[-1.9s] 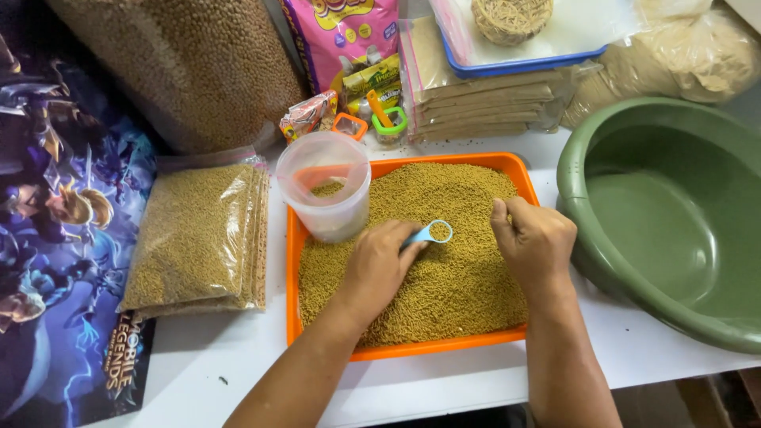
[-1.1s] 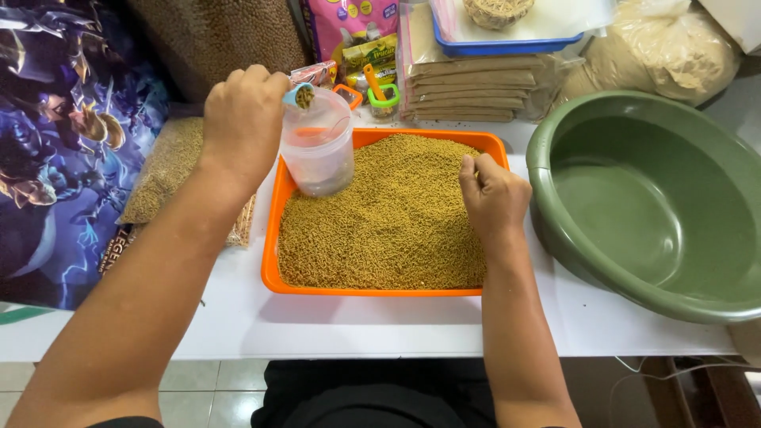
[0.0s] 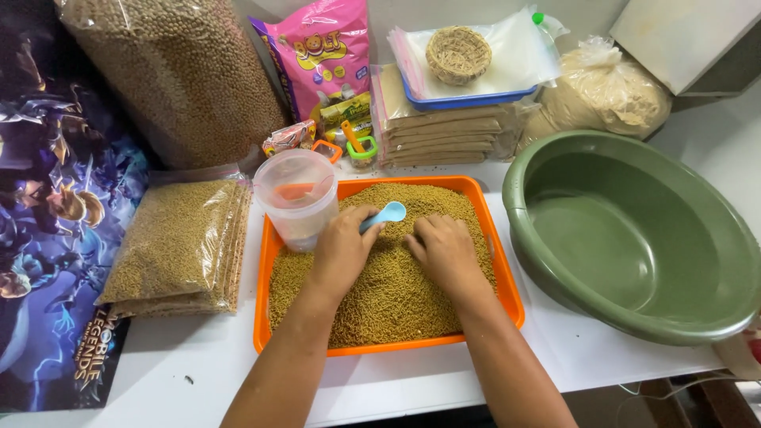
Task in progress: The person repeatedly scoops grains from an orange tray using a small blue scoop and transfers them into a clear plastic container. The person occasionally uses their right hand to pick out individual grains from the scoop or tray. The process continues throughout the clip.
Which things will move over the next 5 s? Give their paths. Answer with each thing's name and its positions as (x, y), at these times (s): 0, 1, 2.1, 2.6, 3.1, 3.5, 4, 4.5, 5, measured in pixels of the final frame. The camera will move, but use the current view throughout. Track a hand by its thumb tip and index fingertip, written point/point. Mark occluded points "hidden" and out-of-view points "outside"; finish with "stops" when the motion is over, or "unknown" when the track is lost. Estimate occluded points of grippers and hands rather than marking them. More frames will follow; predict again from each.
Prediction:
small blue scoop: (386, 214) (379, 211) (392, 232) (391, 232) (389, 229) (382, 224) stops
right hand: (407, 238)/(419, 240) (436, 178)/(437, 212) (441, 159)/(434, 191) (431, 164)/(424, 196) (433, 165)/(425, 193) (408, 182)/(405, 201) (404, 186)/(399, 198) (402, 190)/(397, 203) (401, 192)/(397, 206)

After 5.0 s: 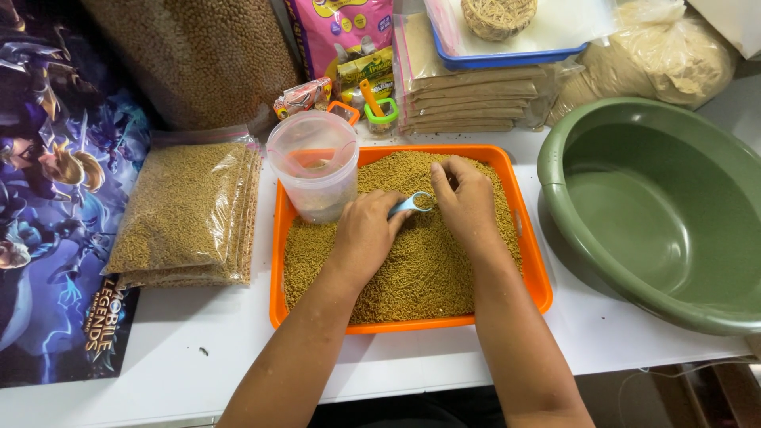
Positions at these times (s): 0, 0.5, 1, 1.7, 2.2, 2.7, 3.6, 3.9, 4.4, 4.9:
small blue scoop: (414, 202) (415, 201) (415, 201) (414, 207) (412, 207) (415, 208) (424, 197) (376, 147) (298, 123) (355, 117)
left hand: (407, 211)/(406, 201) (408, 209)/(406, 198) (407, 209)/(409, 198) (412, 212)/(411, 201) (412, 213)/(412, 202) (410, 212)/(412, 202) (413, 203)/(414, 193) (367, 161)/(363, 149) (272, 126)/(275, 124) (337, 123)/(337, 112)
right hand: (437, 167)/(430, 182) (443, 173)/(442, 177) (440, 175)/(435, 181) (432, 179)/(429, 182) (418, 179)/(424, 185) (424, 180)/(429, 187) (459, 185)/(455, 195) (456, 182)/(453, 193) (453, 184)/(454, 198) (418, 203)/(427, 186)

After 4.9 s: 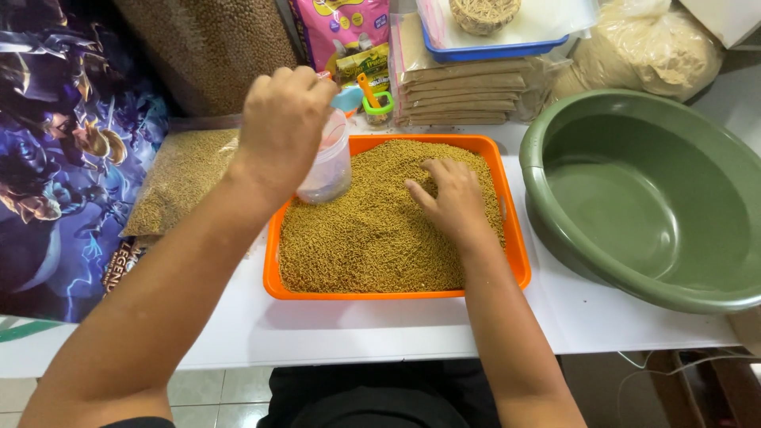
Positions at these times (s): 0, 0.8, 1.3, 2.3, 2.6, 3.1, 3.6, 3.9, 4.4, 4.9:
small blue scoop: (345, 99) (410, 176) (419, 189) (422, 191) (419, 191) (404, 191) (416, 188) stops
left hand: (329, 104)/(329, 94) (405, 187)/(404, 179) (410, 200)/(411, 191) (411, 201)/(414, 190) (408, 200)/(412, 188) (405, 198)/(406, 184) (410, 199)/(409, 189) stops
right hand: (407, 183)/(418, 169) (420, 190)/(430, 207) (487, 127)/(477, 154) (486, 116)/(467, 138) (460, 130)/(443, 147) (404, 168)/(420, 166) (427, 164)/(439, 165) (436, 158)/(441, 164) (434, 159)/(440, 166) (453, 140)/(447, 165)

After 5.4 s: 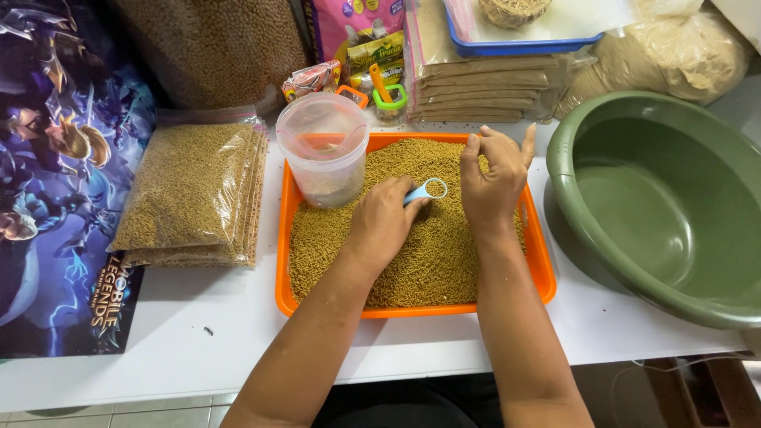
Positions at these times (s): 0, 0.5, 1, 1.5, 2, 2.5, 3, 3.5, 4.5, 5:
right hand: (473, 138)/(464, 161) (476, 161)/(486, 98) (475, 166)/(480, 101) (472, 167)/(476, 105) (470, 169)/(473, 108) (471, 167)/(473, 107) (467, 169)/(469, 110) (473, 162)/(475, 116) (493, 133)/(482, 163) (491, 119)/(477, 142)

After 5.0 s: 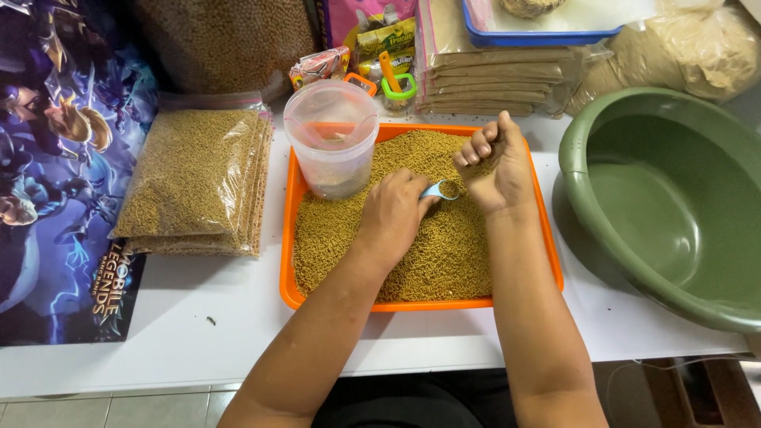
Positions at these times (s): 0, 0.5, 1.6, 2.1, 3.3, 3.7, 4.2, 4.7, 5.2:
small blue scoop: (440, 190) (438, 187) (444, 185) (378, 117) (427, 144) (422, 158) (421, 165) (432, 189) (433, 189)
left hand: (432, 197)/(429, 189) (434, 197)/(429, 186) (437, 194)/(433, 184) (375, 133)/(366, 122) (420, 157)/(412, 146) (418, 172)/(411, 162) (413, 179)/(411, 169) (421, 202)/(422, 190) (426, 201)/(418, 190)
right hand: (506, 113)/(491, 136) (466, 153)/(465, 157) (476, 152)/(471, 166) (497, 141)/(481, 159) (446, 208)/(465, 182) (439, 191)/(456, 198) (479, 130)/(479, 168) (493, 101)/(485, 133) (501, 104)/(488, 136)

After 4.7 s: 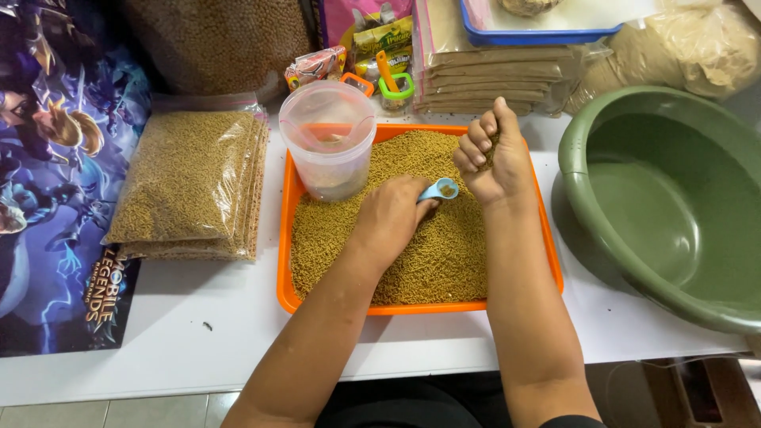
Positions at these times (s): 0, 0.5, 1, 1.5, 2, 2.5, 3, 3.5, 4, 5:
small blue scoop: (439, 189) (439, 189) (440, 189) (427, 193) (439, 185) (435, 183) (428, 149) (308, 77) (342, 72) (435, 158)
left hand: (428, 203)/(428, 190) (432, 201)/(424, 191) (434, 199)/(426, 191) (431, 199)/(427, 189) (432, 196)/(427, 189) (429, 193)/(427, 184) (422, 164)/(419, 155) (299, 98)/(291, 80) (321, 88)/(318, 79) (428, 173)/(429, 163)
right hand: (500, 100)/(492, 132) (508, 103)/(495, 135) (495, 112)/(481, 139) (432, 166)/(447, 154) (458, 159)/(460, 162) (469, 158)/(468, 161) (480, 147)/(471, 156) (474, 147)/(470, 160) (481, 142)/(477, 157) (444, 211)/(457, 174)

